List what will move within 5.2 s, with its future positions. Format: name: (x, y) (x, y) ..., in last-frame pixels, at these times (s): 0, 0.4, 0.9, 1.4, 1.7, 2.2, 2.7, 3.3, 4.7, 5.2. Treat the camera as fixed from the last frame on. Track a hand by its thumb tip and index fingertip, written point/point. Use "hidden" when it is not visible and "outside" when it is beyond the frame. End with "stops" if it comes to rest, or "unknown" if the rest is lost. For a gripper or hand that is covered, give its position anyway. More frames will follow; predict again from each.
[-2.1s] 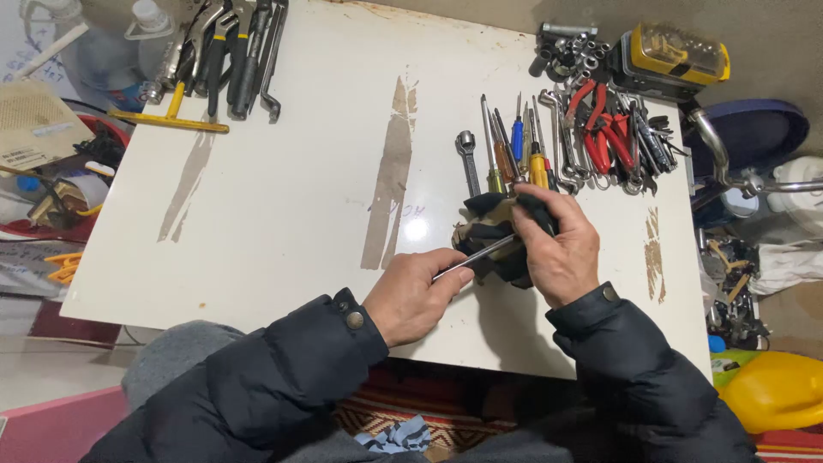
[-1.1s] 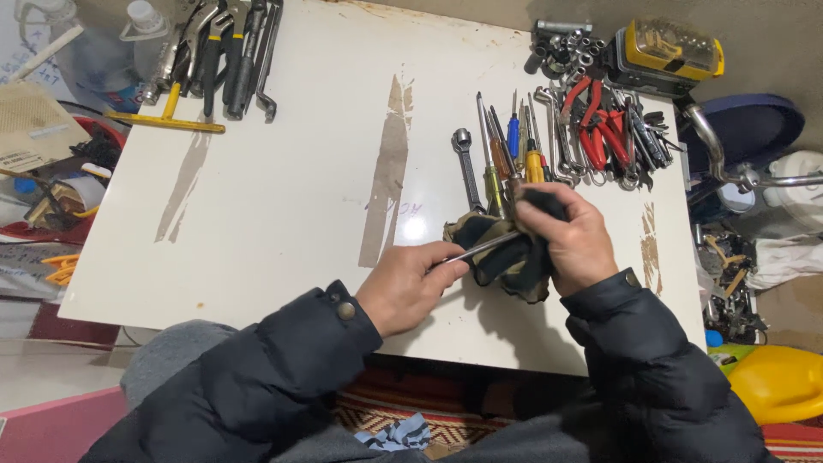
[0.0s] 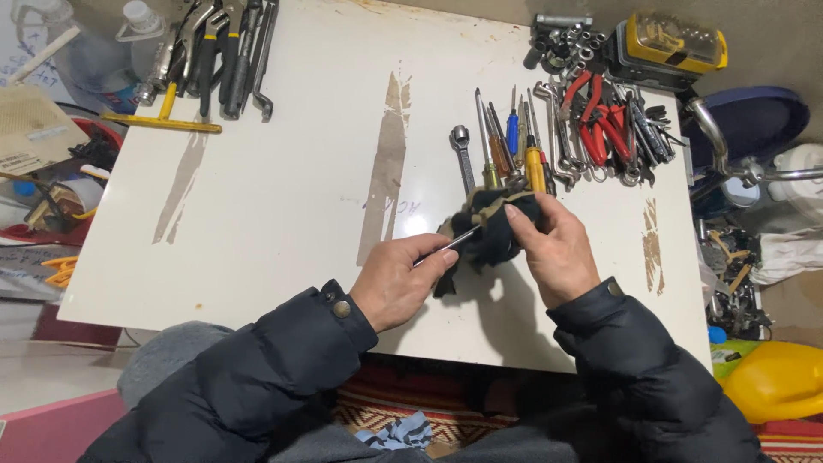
black and khaki rag: (495, 229) (527, 209) (514, 234) (496, 244) (505, 242) (512, 255) (513, 248) (512, 258) (514, 244) (503, 247)
right hand: (502, 205)/(509, 189) (509, 196)/(545, 161) (523, 180)/(532, 165) (517, 200)/(513, 176) (514, 199)/(531, 169) (509, 206)/(518, 189) (532, 193)/(532, 175) (513, 212)/(524, 192) (560, 178)/(549, 174) (529, 193)/(528, 181)

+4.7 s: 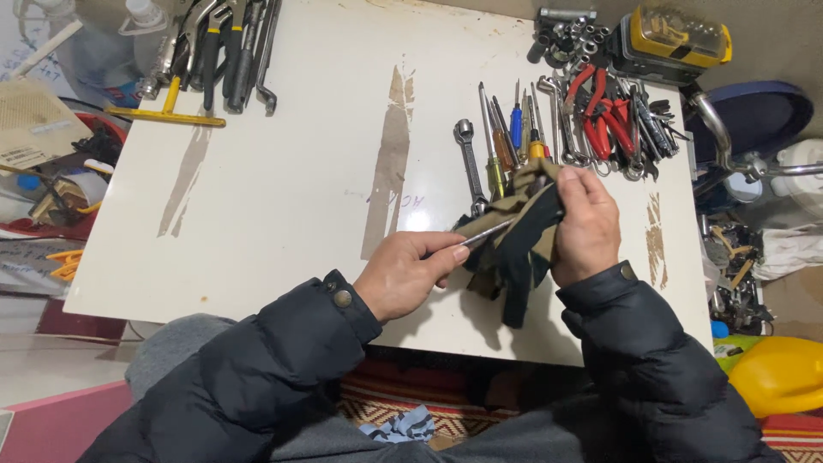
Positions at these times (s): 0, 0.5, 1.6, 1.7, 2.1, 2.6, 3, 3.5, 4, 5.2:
metal offset ring wrench: (454, 247) (454, 251) (460, 249) (462, 249) (466, 254) (461, 250) (467, 260) (452, 240) (440, 237) (432, 230)
black and khaki rag: (517, 237) (507, 240) (521, 239) (520, 234) (535, 239) (528, 236) (536, 242) (521, 231) (513, 237) (505, 240)
left hand: (459, 249)/(468, 243) (460, 252)/(468, 245) (466, 250)/(473, 258) (463, 248)/(470, 256) (466, 255)/(477, 256) (465, 249)/(470, 251) (474, 254)/(478, 265) (454, 247)/(462, 236) (446, 244)/(454, 233) (440, 235)/(447, 220)
right hand: (563, 171)/(552, 166) (533, 185)/(532, 174) (566, 171)/(553, 172) (563, 169)/(553, 172) (578, 177)/(562, 173) (564, 177)/(562, 181) (575, 177)/(566, 181) (561, 178)/(556, 173) (537, 192)/(541, 174) (522, 205)/(535, 196)

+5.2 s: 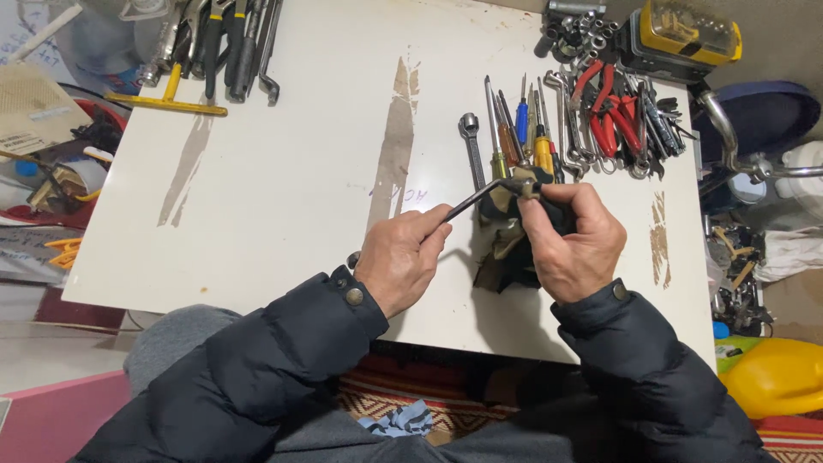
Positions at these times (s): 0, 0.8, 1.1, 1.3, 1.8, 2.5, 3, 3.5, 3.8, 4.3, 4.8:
black and khaki rag: (511, 234) (508, 251) (515, 239) (514, 237) (512, 239) (511, 238) (505, 250) (513, 237) (507, 250) (502, 250) (504, 258)
left hand: (446, 228)/(452, 213) (448, 227)/(455, 211) (448, 224)/(455, 213) (447, 222)/(454, 211) (445, 220)/(455, 203) (449, 225)/(454, 207) (447, 229)/(454, 211) (441, 226)/(446, 214) (444, 226)/(448, 210) (435, 232)/(440, 235) (451, 227)/(454, 222)
right hand: (528, 199)/(543, 190) (528, 199)/(546, 184) (533, 199)/(538, 185) (531, 195)/(537, 172) (540, 190)/(550, 168) (536, 189)/(553, 164) (528, 190)/(531, 178) (517, 202)/(527, 195) (521, 201)/(529, 178) (517, 217)/(511, 200) (529, 202)/(528, 174)

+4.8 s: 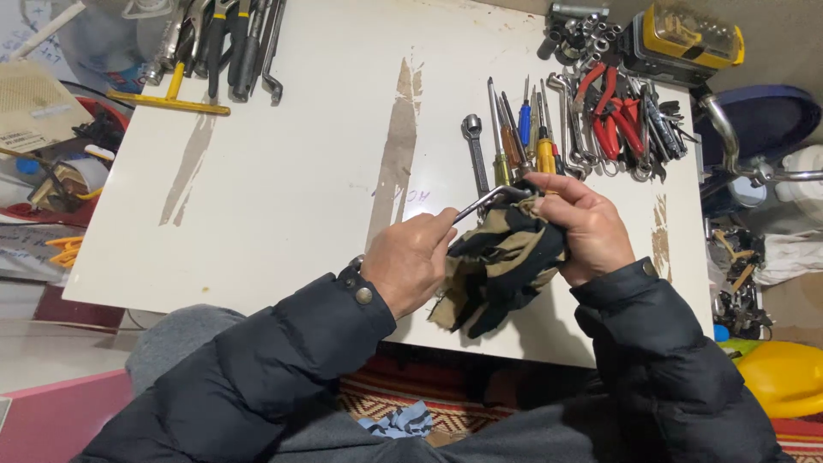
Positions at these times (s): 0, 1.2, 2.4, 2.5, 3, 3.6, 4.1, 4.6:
black and khaki rag: (505, 261) (521, 238) (504, 256) (499, 257) (477, 273) (516, 211) (529, 247) (504, 233)
right hand: (530, 205)/(530, 177) (572, 174)/(576, 158) (554, 177)/(533, 190) (569, 174)/(545, 189) (489, 286)/(493, 255) (504, 219)/(535, 180) (528, 223)/(522, 200) (507, 238)/(512, 216)

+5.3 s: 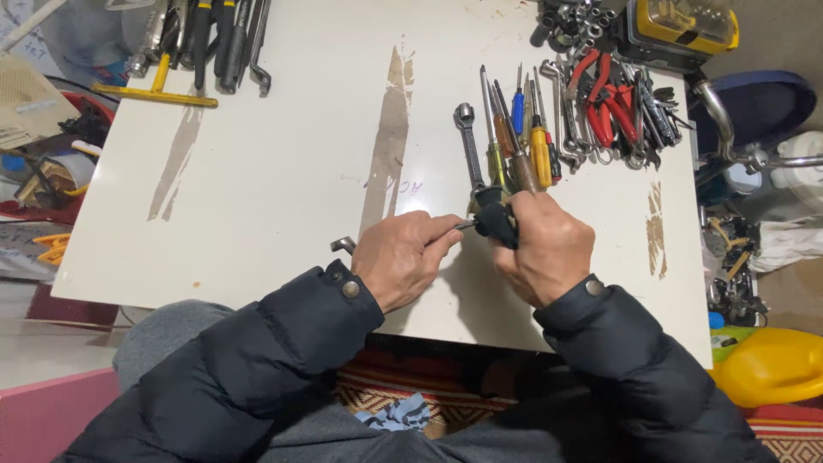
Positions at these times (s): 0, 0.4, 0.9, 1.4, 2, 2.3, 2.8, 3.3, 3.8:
metal offset ring wrench: (440, 231) (445, 233) (439, 233) (443, 231) (430, 214) (437, 241) (440, 234) (441, 235) (448, 257)
black and khaki rag: (496, 221) (518, 259) (497, 225) (504, 246) (558, 191) (512, 204) (526, 192) (545, 191) (515, 205)
left hand: (457, 233)/(460, 228) (460, 238)/(465, 229) (458, 232)/(462, 230) (459, 231)/(466, 228) (441, 210)/(450, 216) (456, 231)/(463, 242) (456, 226)/(467, 237) (451, 226)/(464, 236) (465, 237)/(480, 251)
right hand: (499, 233)/(509, 220) (506, 244)/(507, 229) (499, 236)/(506, 219) (504, 241)/(504, 221) (571, 164)/(577, 153) (499, 206)/(510, 176) (524, 189)/(536, 166) (571, 156)/(575, 137) (518, 166)/(514, 158)

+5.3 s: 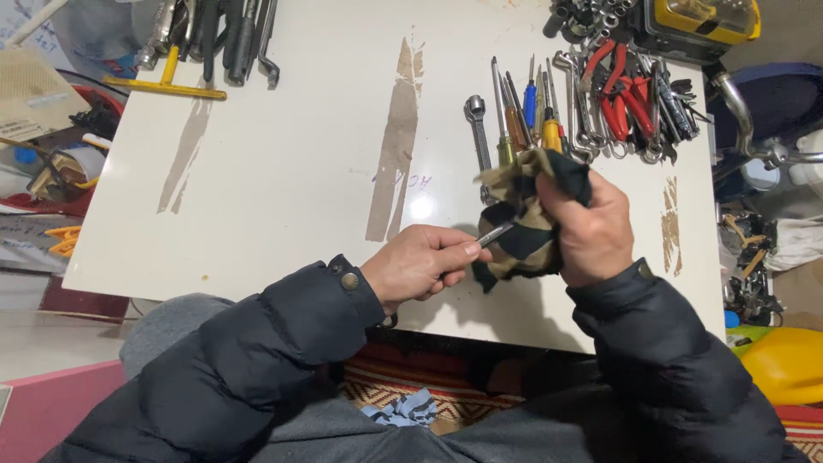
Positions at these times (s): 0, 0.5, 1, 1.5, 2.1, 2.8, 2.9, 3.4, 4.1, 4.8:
metal offset ring wrench: (459, 255) (453, 248) (457, 237) (457, 220) (455, 194) (437, 225) (440, 229) (454, 225) (458, 228) (460, 234)
black and khaki rag: (530, 215) (525, 214) (557, 198) (514, 196) (488, 234) (497, 208) (503, 211) (536, 191) (557, 189) (527, 223)
left hand: (474, 244)/(485, 255) (470, 235)/(478, 250) (471, 232)/(477, 244) (501, 212)/(495, 196) (503, 192)/(489, 204) (461, 208)/(456, 237) (460, 215)/(457, 239) (474, 214)/(470, 244) (477, 214)/(473, 243) (479, 224)/(476, 244)
right hand: (527, 175)/(532, 180) (516, 205)/(516, 180) (566, 148)/(557, 160) (504, 207)/(505, 179) (497, 226)/(514, 170) (513, 193)/(517, 156) (503, 195)/(507, 166) (601, 151)/(597, 129) (598, 148)/(593, 131) (567, 160)/(552, 173)

